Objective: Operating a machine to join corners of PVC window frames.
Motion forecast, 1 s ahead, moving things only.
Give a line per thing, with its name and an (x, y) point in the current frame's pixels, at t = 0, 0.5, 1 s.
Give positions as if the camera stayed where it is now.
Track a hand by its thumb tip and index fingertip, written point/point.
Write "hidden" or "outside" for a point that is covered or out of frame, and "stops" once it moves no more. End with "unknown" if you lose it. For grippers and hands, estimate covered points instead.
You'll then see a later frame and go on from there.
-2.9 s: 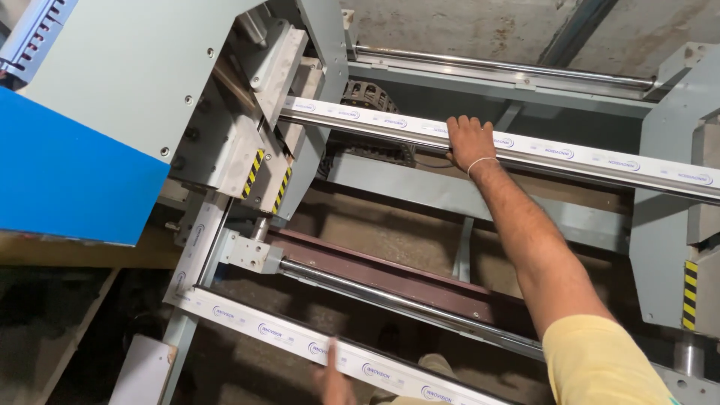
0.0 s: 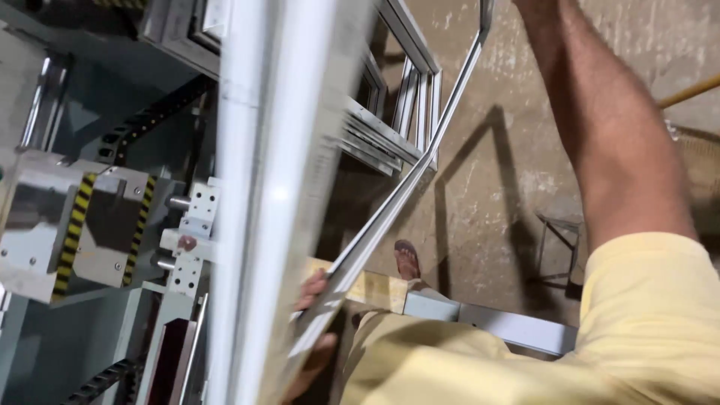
white PVC window frame: (349, 169) (406, 168) (382, 131)
left hand: (332, 338)/(306, 294) (387, 260)/(403, 258) (409, 226)/(391, 201)

